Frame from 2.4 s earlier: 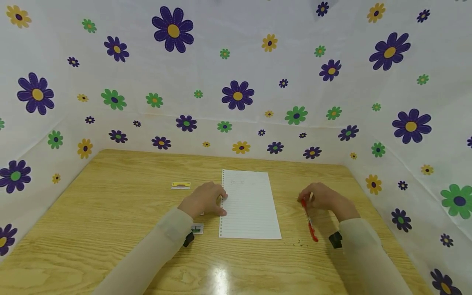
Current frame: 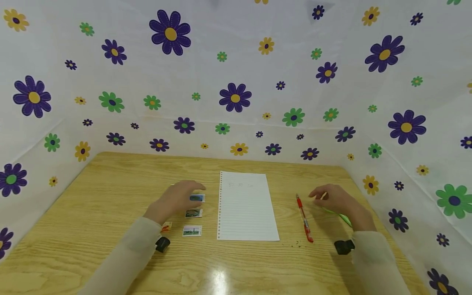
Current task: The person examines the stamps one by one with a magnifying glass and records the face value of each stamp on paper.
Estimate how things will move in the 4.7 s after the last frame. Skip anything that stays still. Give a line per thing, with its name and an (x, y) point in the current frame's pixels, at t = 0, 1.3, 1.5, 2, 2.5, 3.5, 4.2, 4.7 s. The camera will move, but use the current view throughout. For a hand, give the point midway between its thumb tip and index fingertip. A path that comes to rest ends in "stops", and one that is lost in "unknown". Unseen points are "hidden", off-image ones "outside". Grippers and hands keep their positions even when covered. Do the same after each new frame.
green magnifying glass: (336, 212) (335, 210) (336, 210) (332, 210) (302, 197) (248, 194) (230, 196) (222, 196)
left hand: (206, 195) (196, 196) stops
right hand: (310, 199) (337, 209) (336, 211) (334, 210) (306, 197) (253, 194) (235, 195) (228, 194)

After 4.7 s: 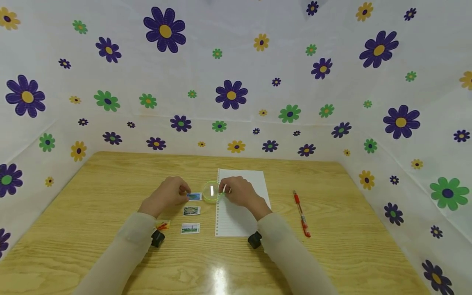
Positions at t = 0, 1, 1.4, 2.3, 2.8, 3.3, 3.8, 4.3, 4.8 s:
green magnifying glass: (220, 193) (212, 196) (211, 195) (210, 195) (210, 195) (210, 195) (210, 196) (211, 196) (229, 192)
right hand: (225, 192) (218, 195) (217, 196) (216, 196) (216, 196) (216, 197) (216, 196) (217, 197) (233, 193)

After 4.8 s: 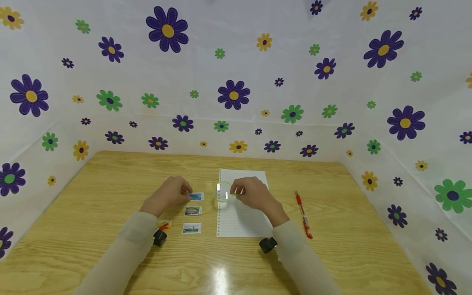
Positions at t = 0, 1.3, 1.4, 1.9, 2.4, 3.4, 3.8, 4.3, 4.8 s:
green magnifying glass: (231, 193) (273, 189) (277, 189) (287, 191) (299, 192) (310, 193) (312, 193) (319, 200) (326, 203)
right hand: (235, 194) (276, 190) (279, 190) (290, 191) (300, 193) (311, 195) (314, 196) (321, 199) (328, 202)

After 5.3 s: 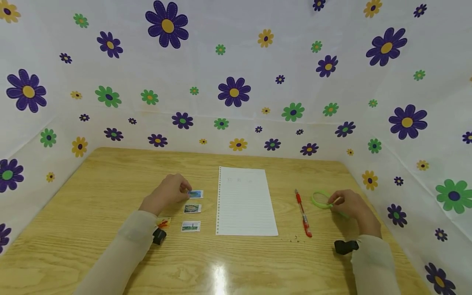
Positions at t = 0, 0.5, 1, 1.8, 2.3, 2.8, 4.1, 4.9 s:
left hand: (194, 191) (193, 192) (194, 192) (194, 193) (203, 194) (221, 208) (221, 216) (222, 212)
right hand: (330, 203) (331, 205) (331, 205) (326, 195) (314, 195) (307, 198) (298, 204) (299, 207)

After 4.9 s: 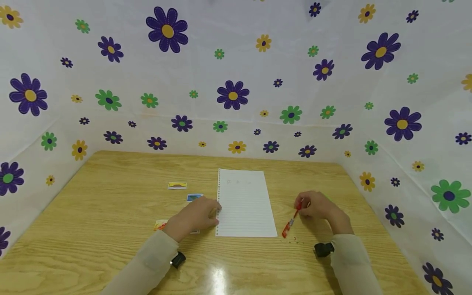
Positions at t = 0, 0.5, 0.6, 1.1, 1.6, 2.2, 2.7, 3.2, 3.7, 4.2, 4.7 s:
red pen: (294, 218) (293, 201) (293, 195) (278, 177) (268, 174) (258, 177) (249, 180) stops
right hand: (298, 209) (293, 199) (291, 196) (275, 187) (260, 183) (242, 182) (234, 184) stops

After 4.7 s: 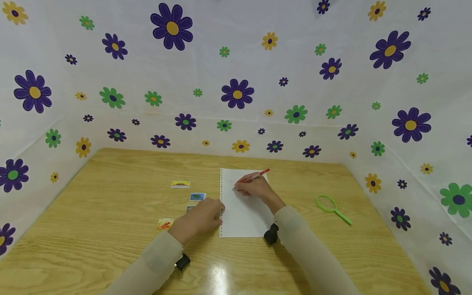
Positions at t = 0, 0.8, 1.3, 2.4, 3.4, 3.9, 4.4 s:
red pen: (251, 179) (256, 176) (272, 182) (291, 208) (296, 213) stops
left hand: (224, 218) (224, 216) (225, 215) (225, 214) (226, 214) (225, 214) (212, 193)
right hand: (238, 184) (241, 180) (263, 181) (288, 192) (292, 198) (294, 199) (306, 195)

